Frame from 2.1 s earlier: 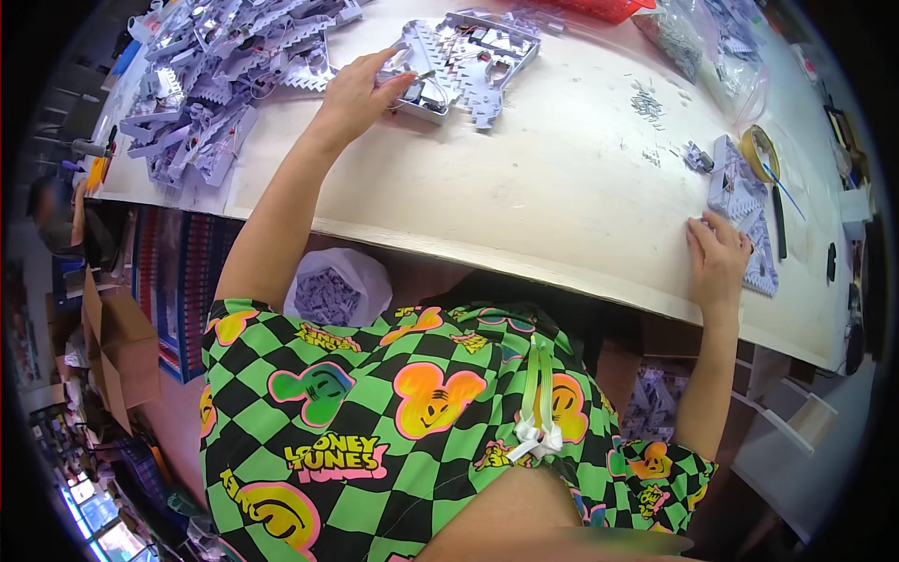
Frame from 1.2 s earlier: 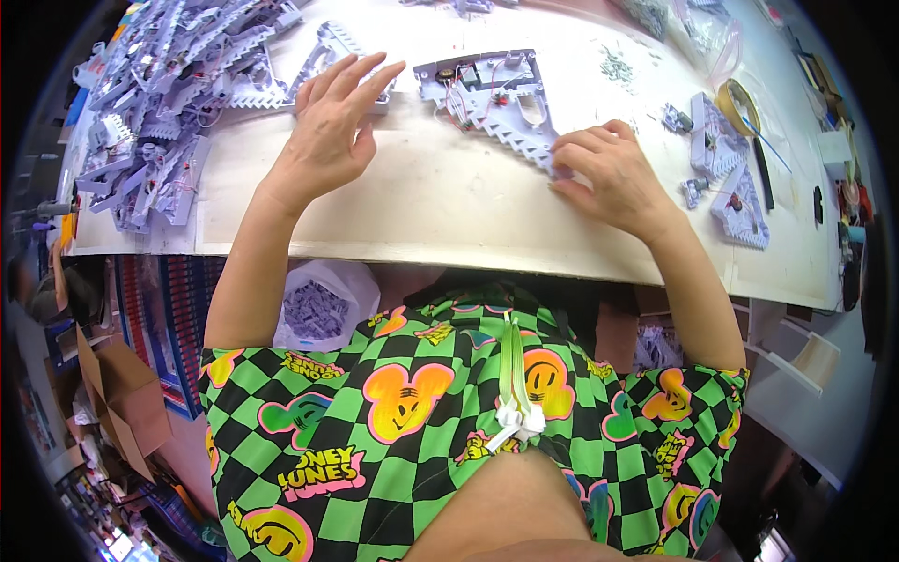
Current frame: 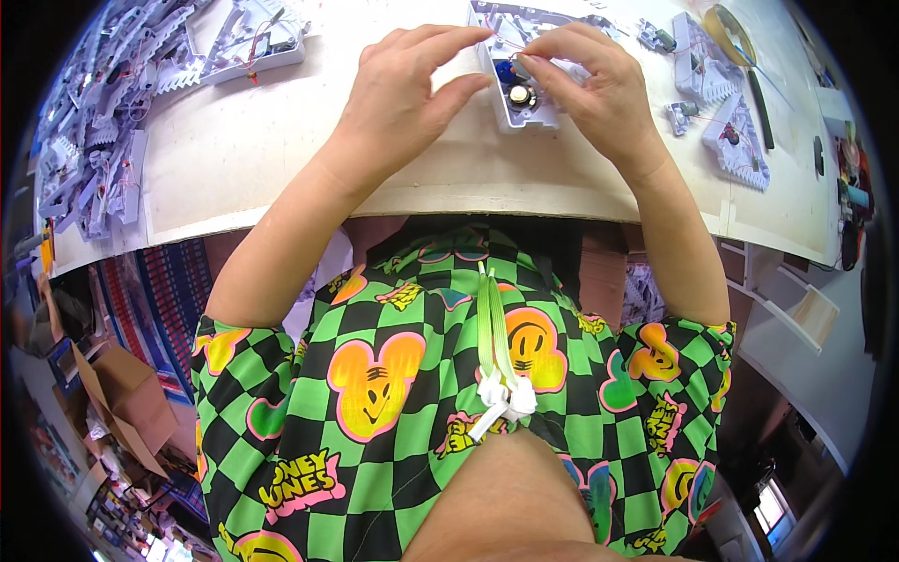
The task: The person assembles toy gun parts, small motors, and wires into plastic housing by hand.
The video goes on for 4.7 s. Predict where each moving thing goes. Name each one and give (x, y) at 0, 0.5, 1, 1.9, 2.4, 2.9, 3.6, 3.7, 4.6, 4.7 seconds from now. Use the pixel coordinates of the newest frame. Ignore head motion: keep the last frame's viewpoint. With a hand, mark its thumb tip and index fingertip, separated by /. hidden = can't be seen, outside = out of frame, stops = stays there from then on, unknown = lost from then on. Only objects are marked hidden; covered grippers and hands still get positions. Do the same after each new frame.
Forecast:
lavender triangular toy gun housing: (531, 48) (535, 65) (574, 54) stops
small wired motor with blue cap: (506, 69) (503, 44) (444, 40) (441, 20) outside outside (453, 27) (451, 39) (428, 78) (432, 75)
small lavender plastic gearbox: hidden hidden hidden hidden hidden hidden (392, 78) (380, 97) (406, 95) (411, 93)
left hand: (478, 76)/(485, 35) (489, 94)/(491, 33) (463, 60)/(466, 15) outside outside unknown
right hand: (528, 64)/(530, 58) (546, 48)/(540, 40) (531, 59)/(519, 37) (465, 11)/outside outside outside (452, 46)/(444, 21) (448, 62)/(440, 41) (429, 93)/(418, 75) (439, 89)/(426, 69)

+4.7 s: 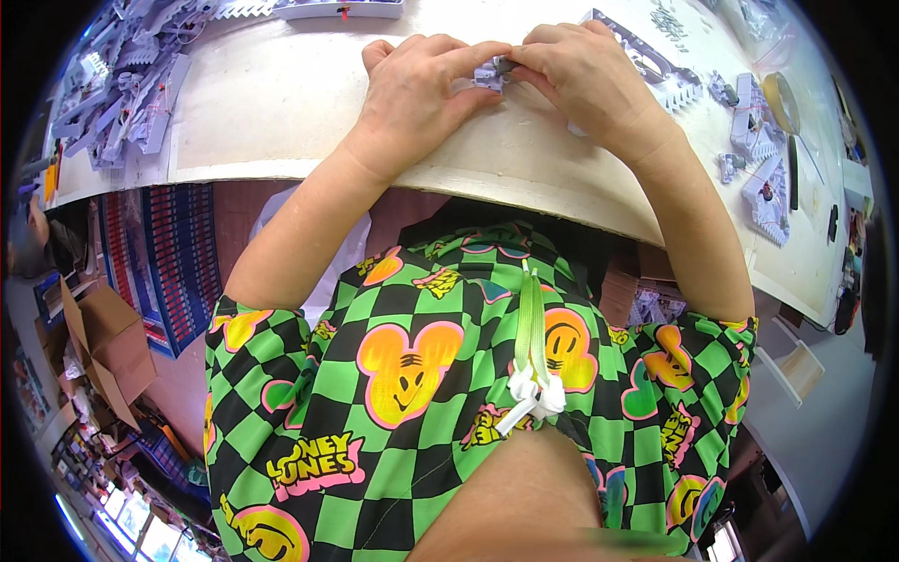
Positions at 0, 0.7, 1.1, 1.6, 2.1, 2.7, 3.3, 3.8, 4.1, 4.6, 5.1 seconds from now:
small lavender plastic gearbox: (487, 76) (475, 78) (475, 78) (475, 78) (475, 78) (475, 78) (475, 78) (473, 82) (470, 83) (463, 89) (451, 100)
tiny white plastic gear: hidden hidden hidden hidden hidden hidden (391, 61) (397, 69) (398, 74) (404, 76) (453, 76)
left hand: (489, 93)/(503, 60) outside outside (752, 12)/(751, 9) outside outside (367, 75)/(379, 53) (389, 82)/(393, 64) (392, 85)/(396, 71) (390, 87)/(395, 69) (441, 86)/(445, 66)
right hand: (526, 75)/(514, 54) (756, 3)/outside (767, 21)/(765, 16) (769, 23)/(763, 21) (777, 33)/(773, 35) (707, 17)/(702, 21) (474, 74)/(474, 67) (475, 82)/(471, 77) (478, 82)/(470, 81) (493, 100)/(457, 83) (506, 74)/(483, 52)

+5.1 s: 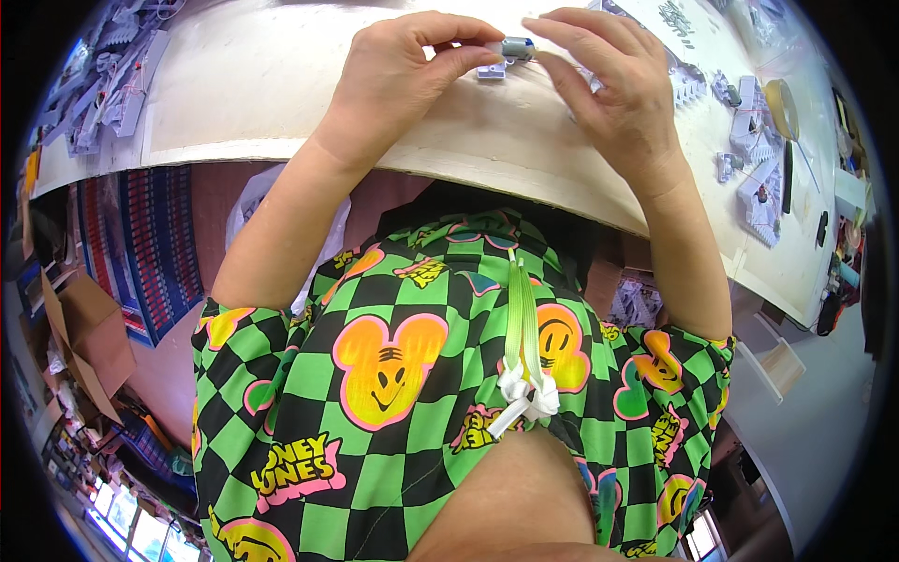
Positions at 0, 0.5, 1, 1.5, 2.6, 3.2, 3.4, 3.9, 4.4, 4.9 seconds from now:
lavender triangular toy gun housing: (677, 73) (677, 73) (677, 73) (677, 73) (677, 76) (721, 40) (727, 55) stops
lavender triangular toy gun housing: outside outside outside outside outside outside outside outside (485, 86) (602, 127)
small wired motor with blue cap: (517, 48) (516, 51) (515, 54) hidden (565, 32) outside outside stops
small wired motor with blue cap: hidden hidden hidden hidden hidden hidden hidden hidden outside (604, 98)
small lavender plastic gearbox: (492, 70) (492, 70) (491, 61) (495, 65) (551, 34) outside outside stops
left hand: (480, 55)/(487, 35) (485, 55)/(487, 8) (489, 84)/(470, 42) (491, 81)/(473, 48) (574, 56)/(579, 22) outside unknown
right hand: (560, 58)/(544, 28) (509, 70)/(509, 50) (519, 67)/(519, 48) (513, 74)/(504, 53) (716, 123)/(725, 88) (735, 91)/(745, 80) (736, 83)/(748, 66) (527, 42)/(525, 14) (575, 92)/(600, 41) (649, 96)/(639, 67)

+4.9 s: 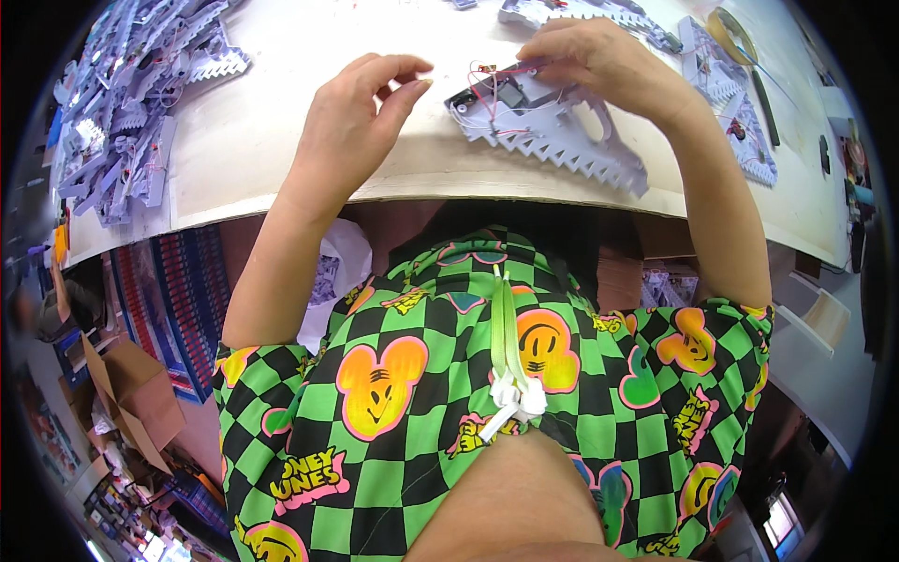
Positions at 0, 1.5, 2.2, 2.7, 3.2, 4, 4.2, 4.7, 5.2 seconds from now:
small wired motor with blue cap: (506, 93) (443, 92) (453, 46) (491, 12) (513, 14) (479, 27) (493, 41) (459, 93) (456, 96)
small lavender plastic gearbox: outside outside outside outside outside (440, 130) (439, 129) (429, 112) (431, 113)
left hand: (421, 87)/(423, 66) (460, 28)/(493, 45) (433, 32)/(442, 7) outside outside (419, 72)/(419, 56) (427, 141)/(434, 100) (426, 133)/(419, 96) (427, 134)/(422, 99)
right hand: (544, 73)/(527, 52) (506, 44)/(492, 26) (489, 16)/outside outside outside (491, 39)/(483, 24) (497, 53)/(497, 38) (460, 104)/(454, 86) (456, 107)/(453, 88)

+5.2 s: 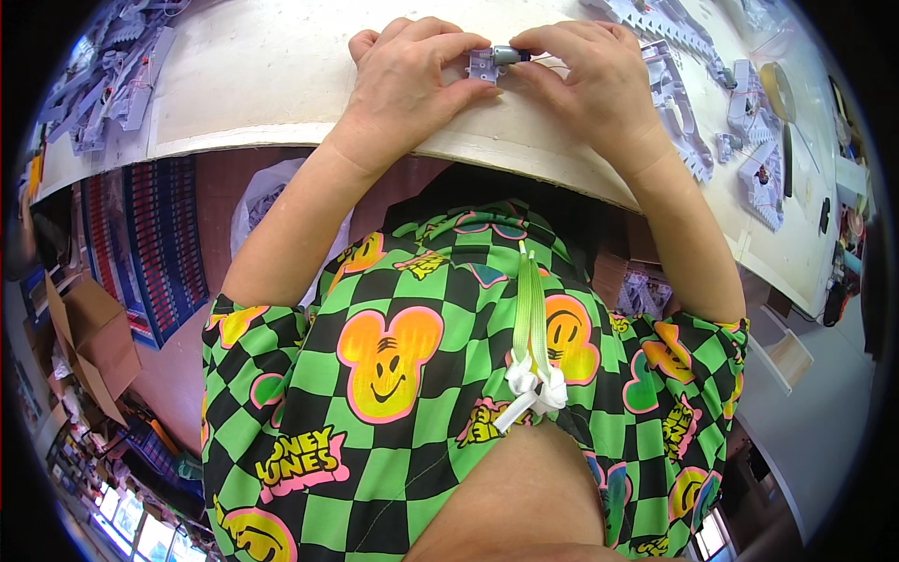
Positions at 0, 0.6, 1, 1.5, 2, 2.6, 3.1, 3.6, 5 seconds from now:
small wired motor with blue cap: (508, 56) (507, 57) (509, 56) (505, 53) (504, 56) (515, 16) stops
small lavender plastic gearbox: (483, 66) (482, 66) (482, 69) (479, 68) (488, 66) (482, 24) stops
left hand: (479, 87)/(482, 48) (482, 86)/(488, 47) (486, 86)/(505, 51) (490, 82)/(504, 51) (494, 75)/(512, 38) unknown
right hand: (522, 65)/(523, 45) (526, 66)/(524, 45) (562, 58)/(564, 47) (553, 64)/(554, 56) (568, 64)/(553, 54) unknown

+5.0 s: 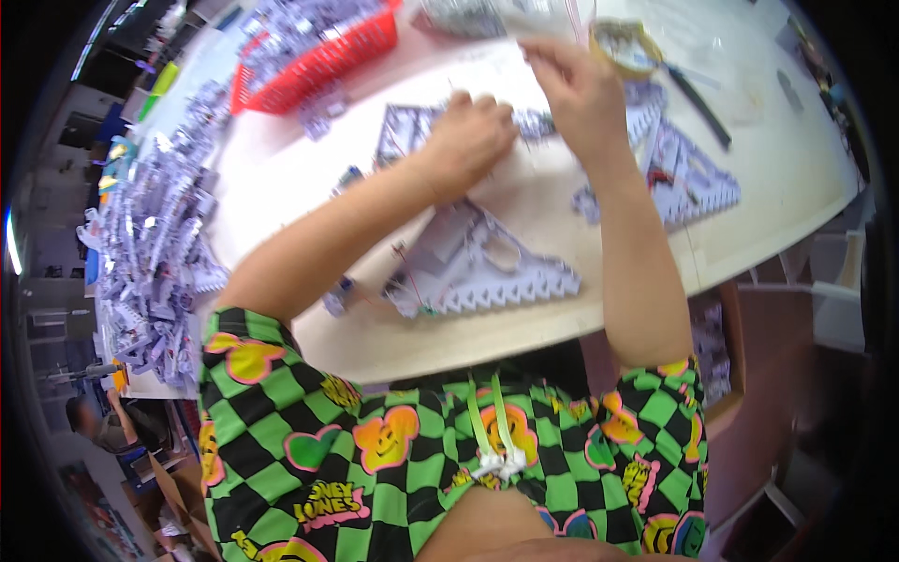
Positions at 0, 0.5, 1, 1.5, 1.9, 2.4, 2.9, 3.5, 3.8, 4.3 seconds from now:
left hand: (489, 145)/(499, 146) (482, 105)/(493, 107) (429, 102)/(441, 87) (438, 99)/(448, 88) (446, 104)/(447, 99) (457, 107)/(457, 98) (428, 103)/(426, 90) (431, 91)/(432, 82) (440, 88)/(445, 76) (499, 55)/(505, 47)
right hand: (535, 60)/(529, 46) (551, 39)/(544, 27) (539, 64)/(532, 49) (512, 70)/(506, 58) (512, 76)/(503, 66) (529, 66)/(519, 56) (519, 57)/(507, 45) (513, 66)/(506, 59) (517, 78)/(506, 71) (502, 75)/(501, 50)

